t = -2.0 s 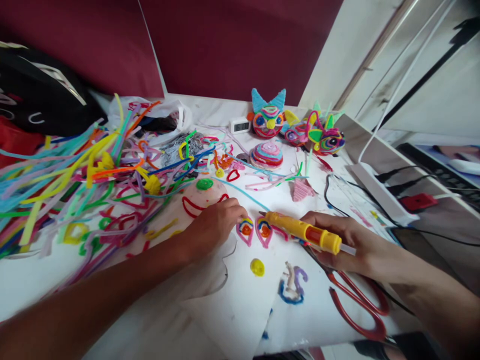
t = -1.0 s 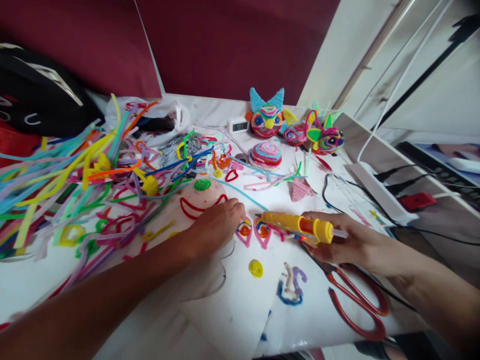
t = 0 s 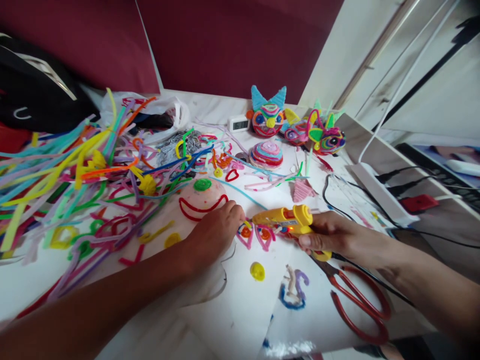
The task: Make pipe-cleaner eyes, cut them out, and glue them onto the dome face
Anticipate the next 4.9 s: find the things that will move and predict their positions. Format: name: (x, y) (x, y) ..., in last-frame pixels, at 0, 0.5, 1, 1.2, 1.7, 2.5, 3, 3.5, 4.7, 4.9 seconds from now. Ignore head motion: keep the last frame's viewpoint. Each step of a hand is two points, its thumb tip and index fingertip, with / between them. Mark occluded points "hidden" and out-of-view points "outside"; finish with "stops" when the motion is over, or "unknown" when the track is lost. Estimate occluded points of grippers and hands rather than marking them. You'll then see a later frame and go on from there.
yellow hot glue gun: (289, 220) (282, 219) (285, 221) (286, 222) (292, 221) (317, 229) (320, 232) (324, 237) stops
right hand: (296, 242)/(304, 248) (288, 243)/(306, 246) (289, 246)/(304, 249) (291, 247)/(307, 249) (302, 250)/(316, 254) (337, 242)/(321, 223) (306, 246)/(281, 231) (267, 241)/(250, 226) (258, 234)/(249, 231) (258, 235)/(250, 232)

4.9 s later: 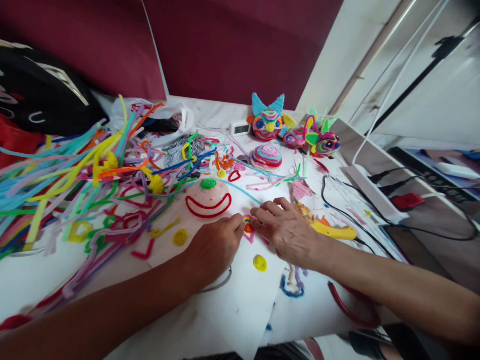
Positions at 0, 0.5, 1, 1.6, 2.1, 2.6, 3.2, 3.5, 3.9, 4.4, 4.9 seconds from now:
left hand: (233, 234)/(239, 235) (231, 236)/(240, 232) (233, 237)/(241, 233) (234, 240)/(242, 232) (234, 240)/(242, 233) (235, 240)/(239, 238) (236, 242)/(240, 239) (242, 234)/(248, 223) (256, 257)/(258, 224) (251, 250)/(256, 217) (252, 264)/(254, 226)
right hand: (260, 230)/(253, 228) (265, 231)/(251, 220) (259, 232)/(247, 223) (269, 238)/(252, 227) (260, 239)/(249, 231) (275, 237)/(256, 226) (262, 240)/(250, 230) (287, 235)/(266, 222) (319, 250)/(295, 233) (284, 250)/(266, 230) (274, 251)/(259, 232)

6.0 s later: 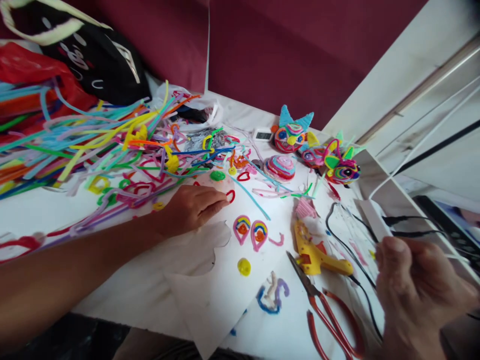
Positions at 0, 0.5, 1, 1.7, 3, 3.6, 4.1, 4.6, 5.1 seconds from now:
left hand: (225, 203)/(228, 201) (218, 195)/(227, 192) (219, 197)/(231, 190) (246, 232)/(261, 230) (255, 226)/(252, 227) (235, 207)/(238, 208) (224, 197)/(231, 183) (220, 196)/(230, 183) (228, 193)/(243, 179)

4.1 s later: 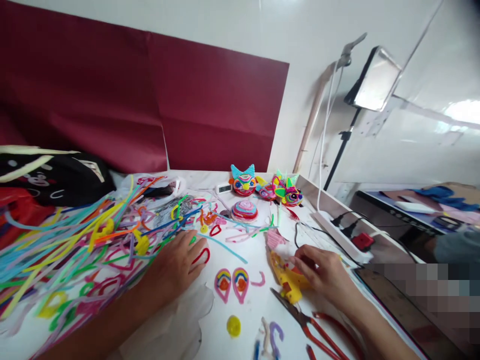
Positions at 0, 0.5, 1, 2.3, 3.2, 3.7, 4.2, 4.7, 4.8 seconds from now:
left hand: (202, 259)/(206, 243) (199, 260)/(206, 243) (205, 254)/(214, 236) (222, 270)/(229, 275) (229, 273)/(229, 279) stops
right hand: (294, 259)/(297, 267) (294, 264)/(291, 271) (292, 269)/(291, 278) (270, 228)/(266, 228) (239, 215)/(238, 198) (207, 221)/(207, 220) (216, 206)/(213, 202) (206, 223)/(205, 227) (206, 222)/(206, 225)

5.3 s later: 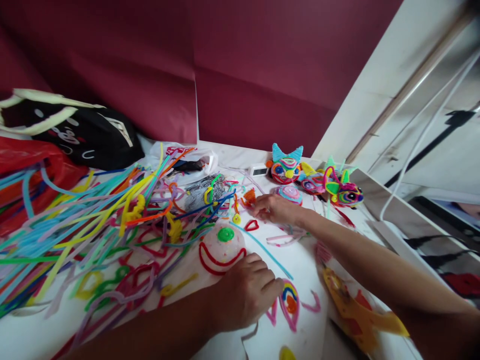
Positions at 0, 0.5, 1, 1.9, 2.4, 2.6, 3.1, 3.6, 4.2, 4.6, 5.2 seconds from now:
left hand: (282, 292)/(281, 290) (282, 291)/(280, 290) (280, 291)/(281, 292) (272, 283)/(275, 291) (272, 281)/(275, 284) (272, 280)/(276, 283) (271, 280)/(276, 285) (271, 280)/(276, 286) (275, 282)/(282, 286) (327, 340)/outside outside
right hand: (261, 213)/(257, 219) (256, 218)/(255, 218) (272, 207)/(270, 207) (353, 297)/(349, 298) (357, 312)/(346, 308) (355, 297)/(347, 296) (314, 214)/(315, 214) (310, 213)/(311, 213) (330, 255)/(322, 255) outside outside

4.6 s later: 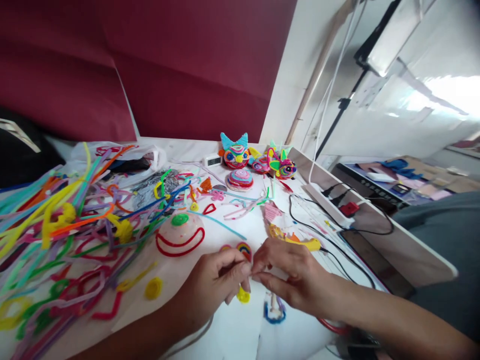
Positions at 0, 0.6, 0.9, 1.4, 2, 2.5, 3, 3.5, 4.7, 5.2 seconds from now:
yellow hot glue gun: (294, 240) (294, 240) (294, 240) (294, 240) (294, 240) (290, 247) (300, 245) (289, 272) (279, 269) (282, 269)
left hand: (253, 264)/(248, 285) (262, 277)/(250, 291) (261, 276)/(252, 292) (236, 239)/(235, 244) (236, 245)/(230, 242) (235, 245)/(232, 244) (236, 244)/(231, 244) (236, 245)/(232, 245) (235, 247)/(233, 249) (235, 247)/(234, 249)
right hand: (259, 277)/(255, 278) (262, 284)/(258, 277) (268, 289)/(253, 275) (317, 276)/(304, 262) (328, 298)/(309, 281) (308, 262)/(295, 241) (310, 258)/(297, 242) (299, 288)/(289, 278) (287, 282)/(284, 279) (289, 282)/(285, 277)

